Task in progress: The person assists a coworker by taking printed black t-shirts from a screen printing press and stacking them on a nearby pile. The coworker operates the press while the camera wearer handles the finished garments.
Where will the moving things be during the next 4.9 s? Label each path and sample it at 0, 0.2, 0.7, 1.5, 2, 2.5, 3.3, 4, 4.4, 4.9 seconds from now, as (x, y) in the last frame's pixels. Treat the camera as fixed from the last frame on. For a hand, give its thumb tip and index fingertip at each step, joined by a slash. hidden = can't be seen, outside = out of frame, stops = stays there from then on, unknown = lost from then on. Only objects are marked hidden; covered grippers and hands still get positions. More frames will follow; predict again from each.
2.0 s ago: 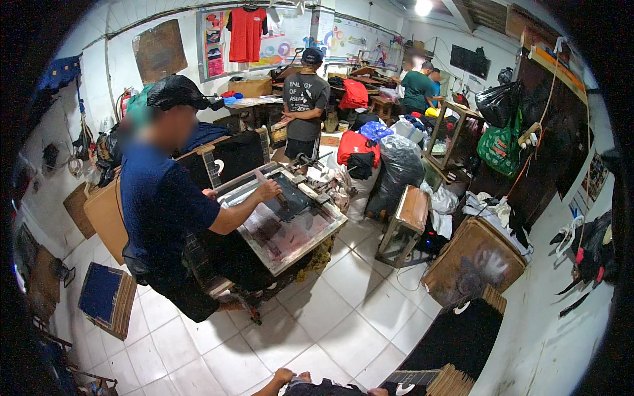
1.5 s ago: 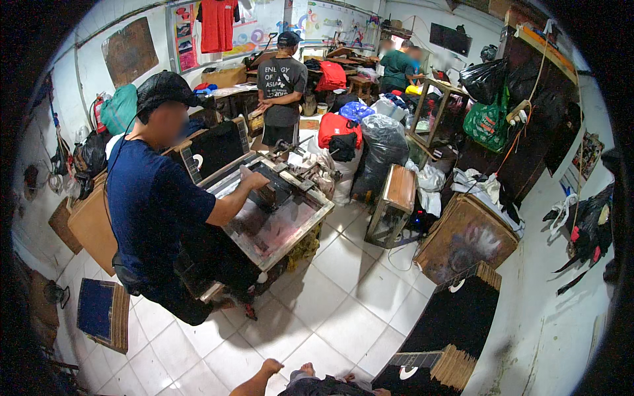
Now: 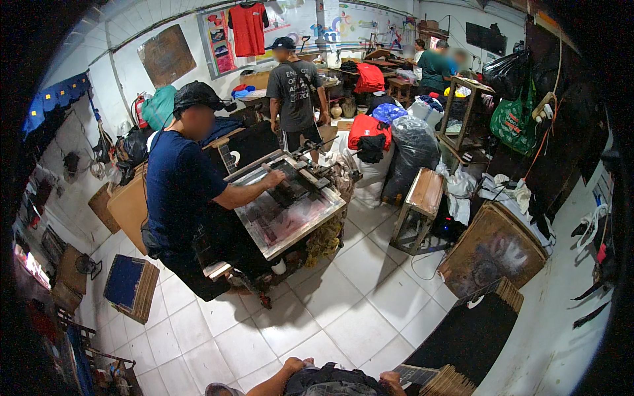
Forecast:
black printed t-shirt on a board: (236, 238) (236, 238) (236, 238) (236, 238) (236, 238) (236, 238) (236, 238) (227, 186) (220, 172) (261, 204)
left hand: (305, 367)/(301, 366) (306, 367)/(302, 366) (307, 365)/(301, 365) (306, 362)/(299, 365) (299, 367)/(296, 366) (298, 368)/(296, 367) (252, 336)/(255, 336) (207, 267)/(207, 269) (197, 255)/(200, 257) (224, 303)/(229, 292)
right hand: (379, 381)/(381, 379) (379, 385)/(381, 382) (376, 382)/(378, 382) (372, 378)/(372, 378) (369, 379)/(372, 381) (368, 381)/(370, 380) (362, 371)/(362, 372) (262, 253)/(270, 252) (267, 224)/(266, 225) (328, 277)/(329, 269)

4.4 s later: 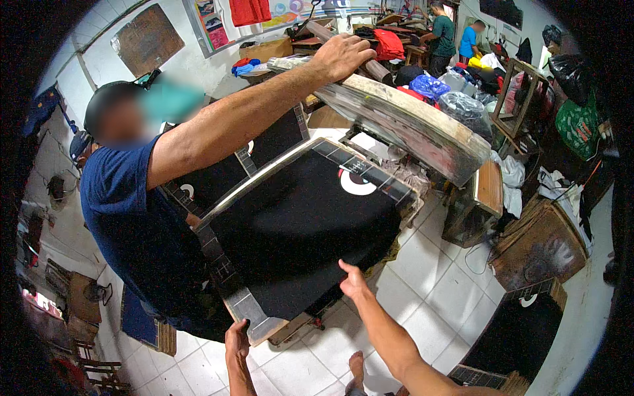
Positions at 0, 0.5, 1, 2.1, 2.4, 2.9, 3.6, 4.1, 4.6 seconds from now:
black printed t-shirt on a board: (302, 233) (400, 312) (505, 354) (523, 341) (517, 347) (522, 330) (515, 332) stops
left hand: (242, 320)/(246, 320) outside/(322, 382) outside (507, 361)/(503, 355) (500, 364)/(496, 360) (513, 350)/(507, 346) (491, 349)/(485, 348) (470, 353)/(466, 350) (468, 353)/(463, 352)
right hand: (341, 261)/(337, 259) (452, 337)/(447, 324) (525, 377)/(524, 369) (522, 361)/(522, 362) (521, 361)/(521, 362) (527, 341)/(527, 341) stops

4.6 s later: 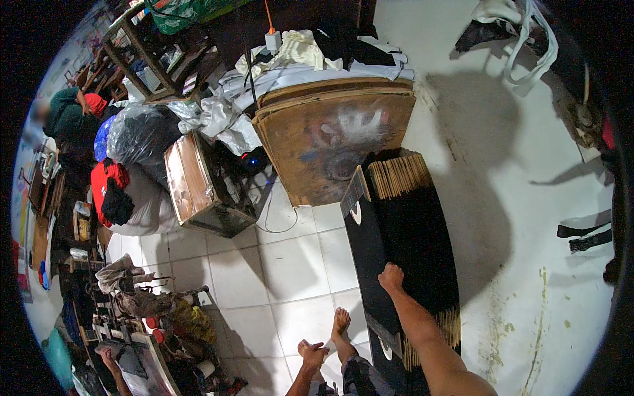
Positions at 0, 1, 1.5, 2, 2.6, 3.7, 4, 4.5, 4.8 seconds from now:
left hand: (323, 348)/(321, 345) (284, 377)/(284, 370) outside outside outside outside outside outside outside
right hand: (385, 273)/(388, 269) (361, 380)/(369, 374) (353, 385)/(357, 381) outside (344, 380)/(344, 378) (319, 395)/(323, 394) outside (327, 385)/(332, 385) (321, 393)/(324, 390)

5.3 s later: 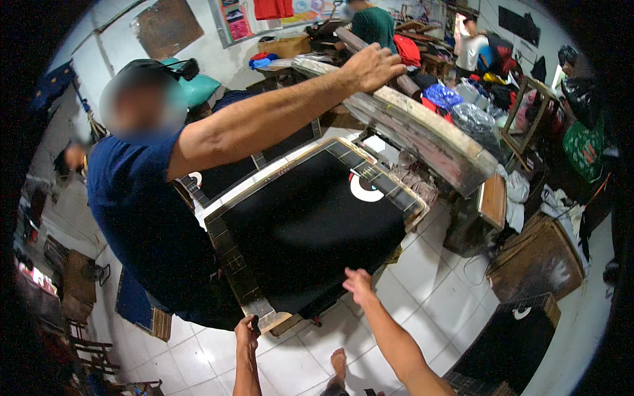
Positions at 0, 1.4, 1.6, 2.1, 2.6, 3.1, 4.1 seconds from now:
black printed t-shirt on a board: (307, 233) (491, 374) (476, 383) outside outside outside outside
left hand: (252, 316)/(253, 318) outside/(471, 386) outside/(492, 383) outside outside outside outside
right hand: (349, 271)/(351, 270) outside outside outside outside outside outside/(523, 391)

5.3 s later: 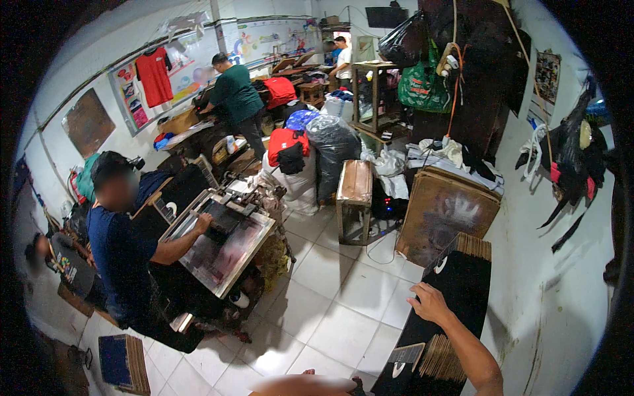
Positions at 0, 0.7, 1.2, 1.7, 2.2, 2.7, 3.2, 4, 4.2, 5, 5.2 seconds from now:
black printed t-shirt on a board: (193, 292) (193, 292) (193, 292) (193, 292) (193, 292) (193, 292) (200, 267) (263, 277) (332, 286) (396, 291) (391, 291)
left hand: outside (421, 381)/(424, 375) outside outside (275, 373)/(275, 377) (257, 370)/(259, 370) (190, 334)/(193, 336) (244, 360)/(237, 347) (299, 374)/(291, 357) (339, 317)/(336, 312) (374, 327)/(374, 314)
right hand: (410, 301)/(414, 291) (396, 330)/(399, 325) (383, 371)/(386, 372) (362, 332)/(361, 333) (364, 365)/(365, 364) (365, 361)/(367, 361) (250, 316)/(252, 316) (318, 295)/(314, 290) (381, 295)/(376, 293) (403, 301)/(407, 302) (396, 302)/(400, 304)

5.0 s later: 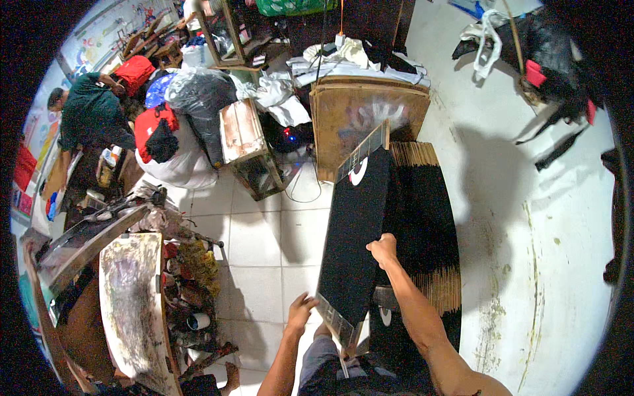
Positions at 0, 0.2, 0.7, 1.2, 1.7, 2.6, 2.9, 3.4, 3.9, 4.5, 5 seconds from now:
black printed t-shirt on a board: (355, 238) (344, 234) (355, 238) (365, 222) (369, 225) stops
left hand: (319, 302)/(308, 293) (359, 289)/(346, 272) (385, 286)/(371, 270) (365, 296)/(353, 281) (357, 309)/(349, 295) (318, 294)/(308, 285) (299, 294)/(290, 286) (303, 311)/(295, 305) (284, 327)/(278, 321) (289, 391)/(286, 386) (279, 368)/(277, 363)
right hand: (370, 247)/(377, 247) (360, 247)/(365, 248) (375, 247)/(379, 242) (382, 230)/(385, 230) (381, 232)/(386, 231) (390, 269)/(393, 267) (390, 270)/(393, 267) (363, 307)/(371, 302) (363, 331)/(366, 328) (368, 366)/(370, 363) (350, 347)/(353, 345)

